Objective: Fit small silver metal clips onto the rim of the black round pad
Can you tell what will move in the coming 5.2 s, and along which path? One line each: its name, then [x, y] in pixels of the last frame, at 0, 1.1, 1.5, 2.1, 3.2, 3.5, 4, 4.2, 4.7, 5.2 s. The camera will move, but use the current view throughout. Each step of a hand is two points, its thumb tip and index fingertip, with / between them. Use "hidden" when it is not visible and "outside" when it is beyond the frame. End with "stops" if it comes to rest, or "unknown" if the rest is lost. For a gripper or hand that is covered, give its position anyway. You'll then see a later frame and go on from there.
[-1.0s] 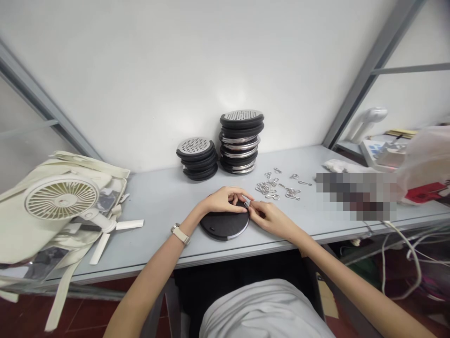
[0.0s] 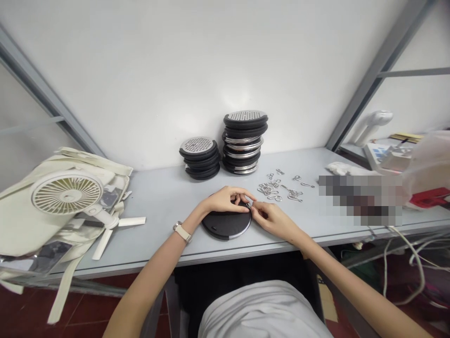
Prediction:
left hand: [249, 212]/[256, 199] [246, 212]/[254, 199] [246, 212]/[255, 201] [245, 212]/[254, 200] [243, 208]/[254, 199] [243, 209]/[255, 193] [244, 210]/[255, 191] [245, 210]/[255, 192] [244, 211]/[254, 182] [245, 211]/[255, 187]

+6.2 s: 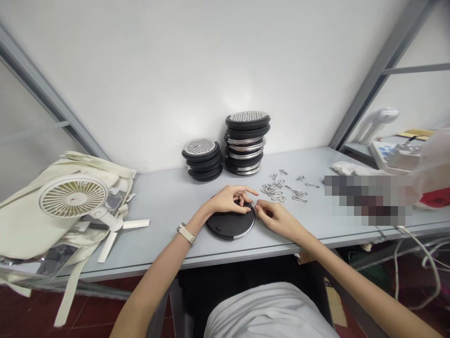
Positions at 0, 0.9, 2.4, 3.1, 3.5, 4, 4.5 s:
right hand: [256, 208]/[265, 218] [255, 208]/[263, 219] [255, 210]/[262, 220] [257, 204]/[254, 210] [259, 202]/[252, 201] [254, 202]/[250, 207] [255, 206]/[255, 214]

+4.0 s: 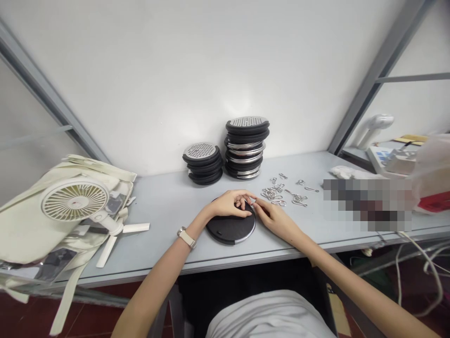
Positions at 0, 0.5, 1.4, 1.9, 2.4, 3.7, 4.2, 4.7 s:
right hand: [254, 206]/[250, 210] [255, 210]/[255, 218] [255, 213]/[259, 218] [255, 214]/[261, 223] [256, 213]/[260, 223] [255, 211]/[255, 218] [256, 212]/[256, 219] [255, 211]/[257, 221]

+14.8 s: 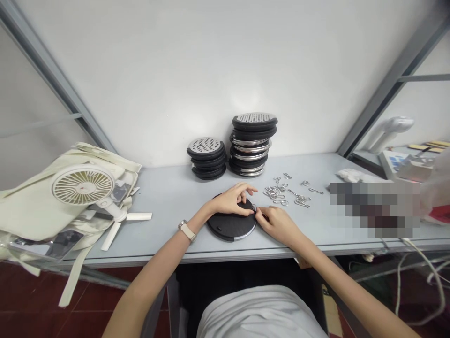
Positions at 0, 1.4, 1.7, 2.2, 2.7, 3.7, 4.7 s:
left hand: [252, 214]/[259, 196] [253, 214]/[255, 209] stops

